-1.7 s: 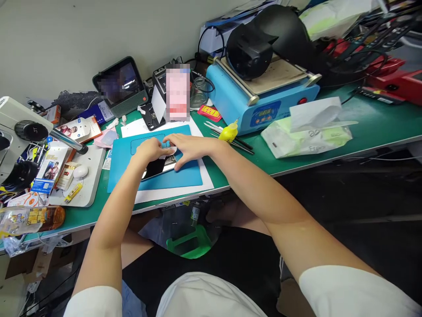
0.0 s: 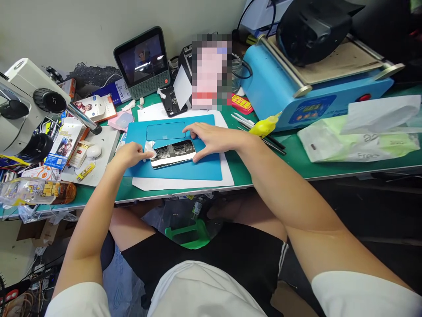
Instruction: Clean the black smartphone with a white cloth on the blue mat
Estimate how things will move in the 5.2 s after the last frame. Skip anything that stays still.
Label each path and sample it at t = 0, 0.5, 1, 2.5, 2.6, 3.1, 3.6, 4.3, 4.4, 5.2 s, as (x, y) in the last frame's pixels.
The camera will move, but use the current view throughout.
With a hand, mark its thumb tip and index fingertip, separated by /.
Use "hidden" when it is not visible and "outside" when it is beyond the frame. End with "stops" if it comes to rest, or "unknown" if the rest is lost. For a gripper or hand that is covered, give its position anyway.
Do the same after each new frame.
white cloth: (150, 149) (151, 159) (172, 153) (171, 138) (166, 140) (155, 147) (158, 155) (180, 147) (186, 146) (182, 137)
left hand: (152, 155)/(137, 158) (156, 168)/(138, 170) (173, 164)/(158, 163) (169, 145)/(153, 146) (163, 146)/(147, 148) (153, 154)/(136, 156) (158, 163)/(141, 164) (179, 156)/(164, 158) (185, 154)/(171, 157) (180, 138)/(165, 146)

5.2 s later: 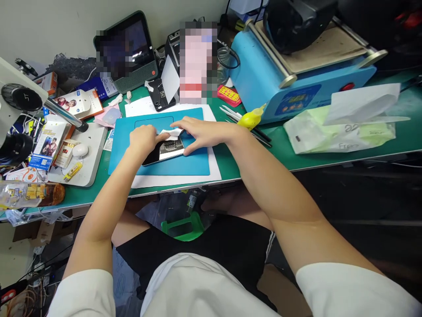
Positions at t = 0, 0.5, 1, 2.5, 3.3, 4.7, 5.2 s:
white cloth: (171, 134) (150, 144) (148, 148) (163, 142) (171, 142) (142, 155) (171, 146)
black smartphone: (164, 150) (163, 151) (164, 151) (155, 154) (155, 153) (165, 150) (156, 153)
left hand: (168, 135)/(154, 143) (145, 149)/(133, 156) (150, 159)/(147, 145) (197, 159)/(175, 138) (205, 162)/(184, 141) (171, 170)/(153, 151) (201, 167)/(185, 146)
right hand: (182, 156)/(167, 130) (182, 157)/(170, 132) (182, 156)/(169, 131) (182, 157)/(173, 139) stops

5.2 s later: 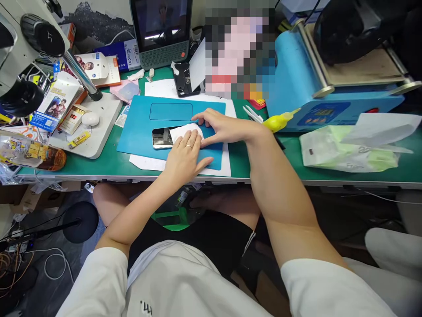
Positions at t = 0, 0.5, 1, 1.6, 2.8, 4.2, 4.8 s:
white cloth: (185, 133) (156, 137) (179, 133) (161, 136) (157, 145) (164, 135) (180, 127)
black smartphone: (167, 137) (179, 137) (163, 139) (180, 136) (175, 135) (180, 134) (165, 137)
left hand: (212, 159)/(199, 136) (177, 156)/(163, 137) (204, 150)/(191, 132) (191, 160)/(174, 137) (181, 166)/(163, 144) (184, 162)/(174, 138) (213, 145)/(191, 123)

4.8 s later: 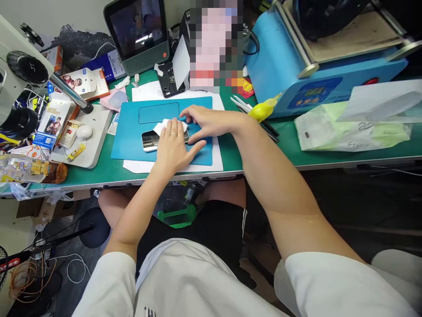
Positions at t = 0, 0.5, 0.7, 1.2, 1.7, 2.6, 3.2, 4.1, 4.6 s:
white cloth: (169, 128) (161, 138) (145, 140) (174, 123) (167, 124) (171, 128) (175, 127) (174, 127) (176, 124)
black smartphone: (156, 139) (169, 134) (166, 136) (167, 136) (173, 136) (167, 134) (153, 131) stops
left hand: (203, 141)/(180, 122) (187, 152)/(169, 136) (167, 152)/(153, 135) (186, 152)/(191, 128) (167, 144)/(179, 133) (177, 151)/(180, 137) (180, 155)/(186, 130) (180, 158)/(185, 132) (183, 155)/(189, 127)
right hand: (186, 144)/(178, 122) (187, 145)/(178, 126) (186, 144)/(178, 126) (184, 142)/(179, 124) (181, 139)/(180, 123) (180, 131)/(181, 123) (186, 117)/(181, 122) (187, 119)/(180, 122) (183, 117)/(179, 121)

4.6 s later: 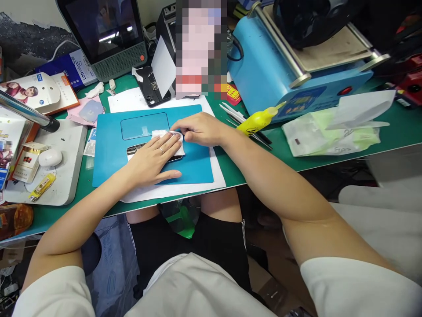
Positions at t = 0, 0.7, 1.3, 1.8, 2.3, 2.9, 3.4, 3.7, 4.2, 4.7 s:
white cloth: (169, 141) (128, 162) (129, 157) (158, 143) (160, 147) (126, 157) (148, 147) (165, 147) (130, 168) (128, 154)
black smartphone: (139, 152) (156, 154) (155, 154) (142, 158) (143, 158) (154, 156) (153, 156) (144, 156) (154, 155) (155, 154)
left hand: (182, 177)/(182, 142) (146, 181)/(138, 157) (163, 174)/(141, 149) (195, 161)/(172, 138) (199, 164)/(172, 141) (153, 177)/(135, 151) (186, 167)/(162, 144) (194, 171)/(177, 147) (154, 188)/(140, 164) (143, 168)/(139, 152)
right hand: (179, 135)/(169, 135) (177, 134)/(169, 137) (168, 134)/(171, 141) (168, 131)/(168, 140) (170, 132)/(174, 141) (169, 133)/(174, 143) (171, 132)/(178, 140) (172, 130)/(176, 139) (171, 131)/(175, 141) (167, 130)/(164, 132)

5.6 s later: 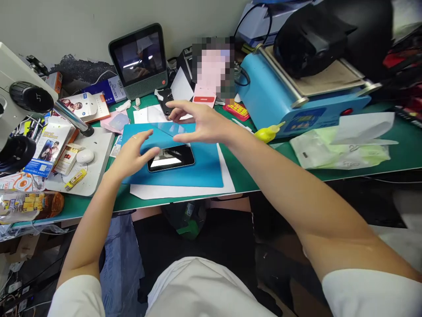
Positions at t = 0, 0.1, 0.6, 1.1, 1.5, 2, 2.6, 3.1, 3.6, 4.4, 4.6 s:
clear glass screen protector: (173, 129) (182, 125) (188, 132) (171, 149) (171, 152) (172, 156) stops
left hand: (159, 149)/(155, 132) (177, 153)/(169, 123) (170, 158)/(172, 133) (151, 167)/(154, 146) (152, 167)/(155, 149) (154, 168)/(157, 150) stops
right hand: (170, 139)/(162, 107) (177, 135)/(170, 97) (195, 143)/(184, 103) (188, 157)/(177, 133) (189, 162)/(178, 140) (192, 165)/(181, 145) stops

